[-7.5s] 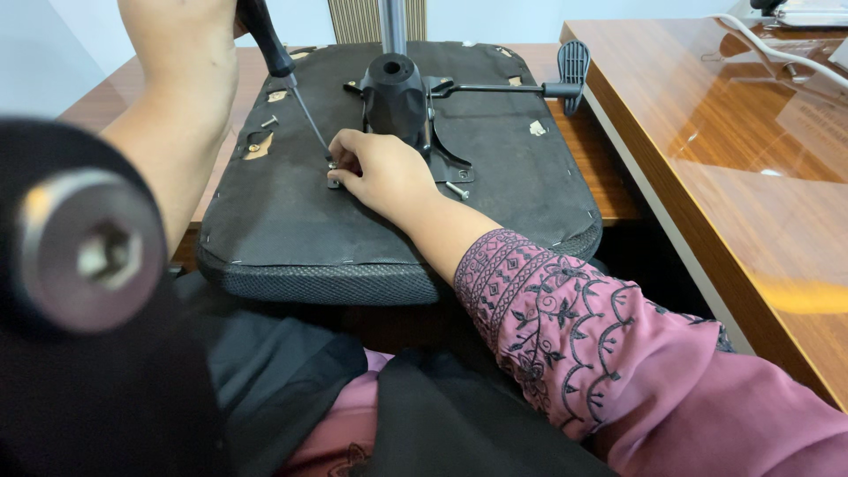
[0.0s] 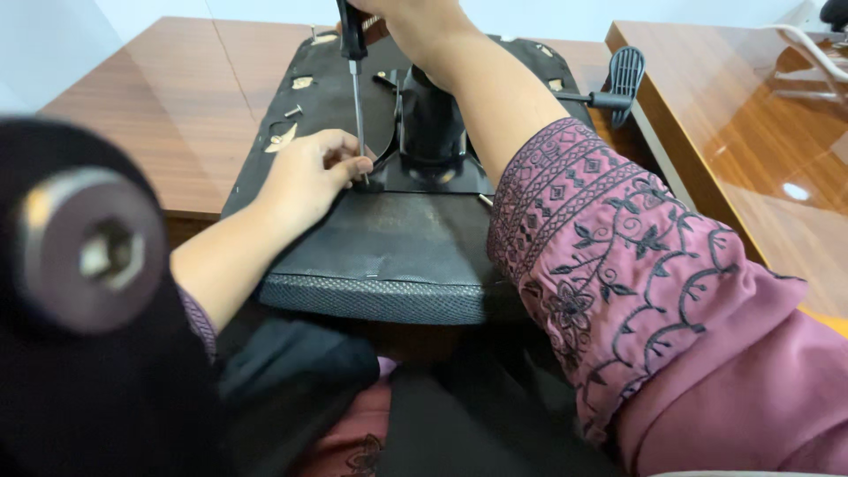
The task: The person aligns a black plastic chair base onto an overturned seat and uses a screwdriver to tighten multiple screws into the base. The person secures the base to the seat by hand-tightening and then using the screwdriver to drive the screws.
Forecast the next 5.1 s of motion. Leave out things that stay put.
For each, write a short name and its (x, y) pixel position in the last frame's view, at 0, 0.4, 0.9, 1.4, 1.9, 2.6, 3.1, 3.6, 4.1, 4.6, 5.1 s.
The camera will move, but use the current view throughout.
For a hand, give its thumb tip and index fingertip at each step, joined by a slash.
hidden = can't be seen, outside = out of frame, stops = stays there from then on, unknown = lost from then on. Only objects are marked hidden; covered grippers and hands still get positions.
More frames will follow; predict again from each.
left hand: (366, 164)/(364, 162) (366, 164)/(362, 161) (364, 167)/(357, 159) (363, 169)/(358, 159) (361, 168)/(356, 165) (365, 166)/(354, 157) (363, 169)/(360, 160) (363, 170)/(359, 158) (362, 164)/(357, 163) (366, 176)/(356, 158) (365, 175)/(364, 143)

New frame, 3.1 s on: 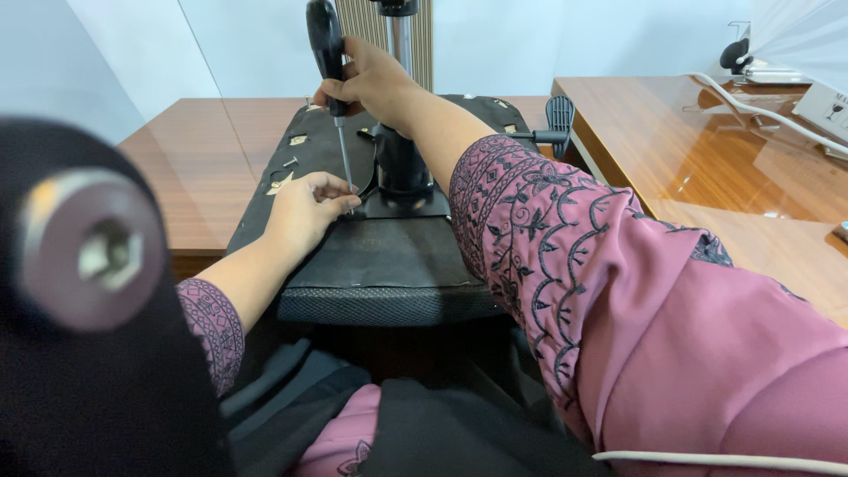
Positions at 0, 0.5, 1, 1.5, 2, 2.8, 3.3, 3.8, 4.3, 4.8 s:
left hand: (355, 201)/(352, 194) (355, 202)/(352, 192) (354, 197)/(350, 197) (358, 207)/(349, 193) (357, 206)/(356, 180) (349, 206)/(346, 171) (353, 203)/(345, 183) (353, 201)/(340, 188) (354, 204)/(360, 188) (353, 205)/(347, 189)
right hand: (326, 81)/(323, 57) (325, 86)/(326, 56) (305, 109)/(318, 61) (327, 93)/(331, 65) (334, 106)/(335, 67) stops

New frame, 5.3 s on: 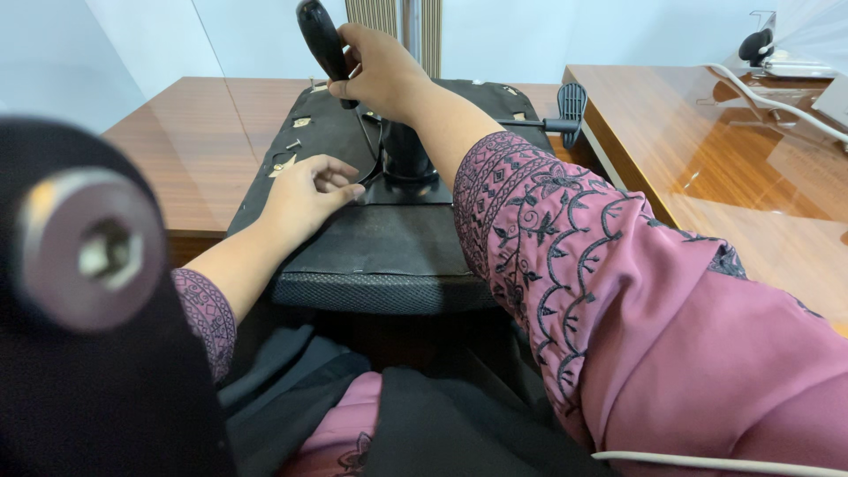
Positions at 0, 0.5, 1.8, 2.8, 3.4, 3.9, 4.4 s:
left hand: (355, 195)/(350, 178) (354, 192)/(348, 172) (323, 189)/(334, 164) (351, 181)/(347, 182) stops
right hand: (334, 87)/(329, 45) (335, 91)/(331, 51) (320, 72)/(339, 43) (317, 78)/(324, 59) (320, 86)/(326, 60) (319, 91)/(327, 66) (315, 92)/(318, 71)

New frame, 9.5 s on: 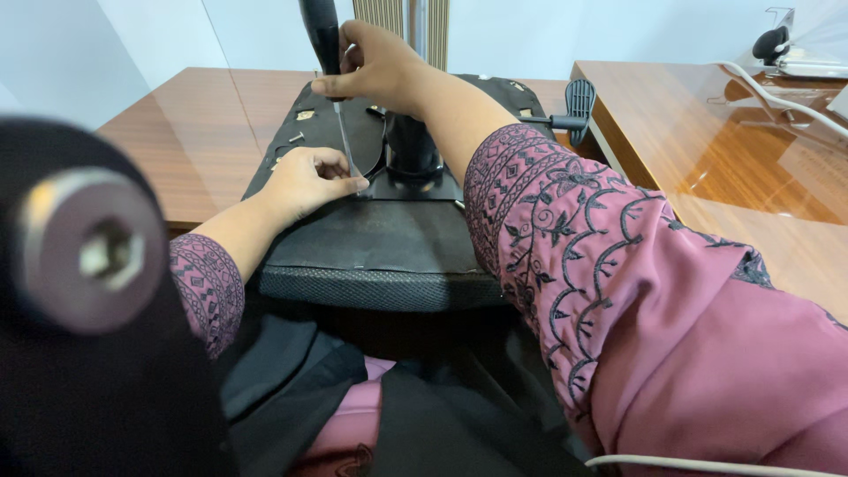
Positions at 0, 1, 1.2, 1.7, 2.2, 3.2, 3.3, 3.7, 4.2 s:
right hand: (323, 90)/(336, 63) (323, 88)/(323, 58) (327, 81)/(326, 65) (319, 90)/(325, 53) (319, 86)/(332, 53) (318, 72)/(328, 65) (317, 72)/(329, 66) (321, 80)/(332, 36) (331, 81)/(328, 49)

